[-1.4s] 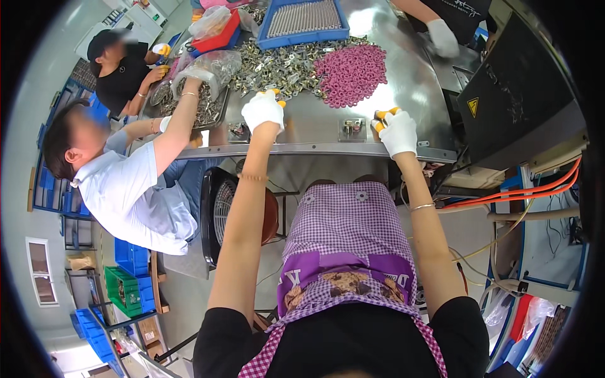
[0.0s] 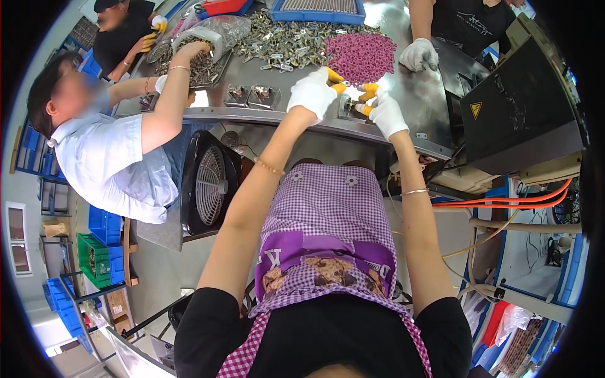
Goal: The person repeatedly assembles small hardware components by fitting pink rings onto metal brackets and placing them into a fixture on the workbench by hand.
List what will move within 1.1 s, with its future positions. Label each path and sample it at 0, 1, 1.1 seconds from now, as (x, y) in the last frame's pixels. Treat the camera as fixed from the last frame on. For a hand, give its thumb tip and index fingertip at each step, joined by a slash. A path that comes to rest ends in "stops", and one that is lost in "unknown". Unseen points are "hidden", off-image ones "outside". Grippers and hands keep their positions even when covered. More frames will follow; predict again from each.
small square metal fixture: (354, 108) (362, 109) (368, 108)
left hand: (337, 85)/(332, 82) (323, 77)/(308, 69) (313, 69)/(294, 61)
right hand: (358, 106)/(359, 99) (369, 120)/(372, 103) (373, 120)/(377, 104)

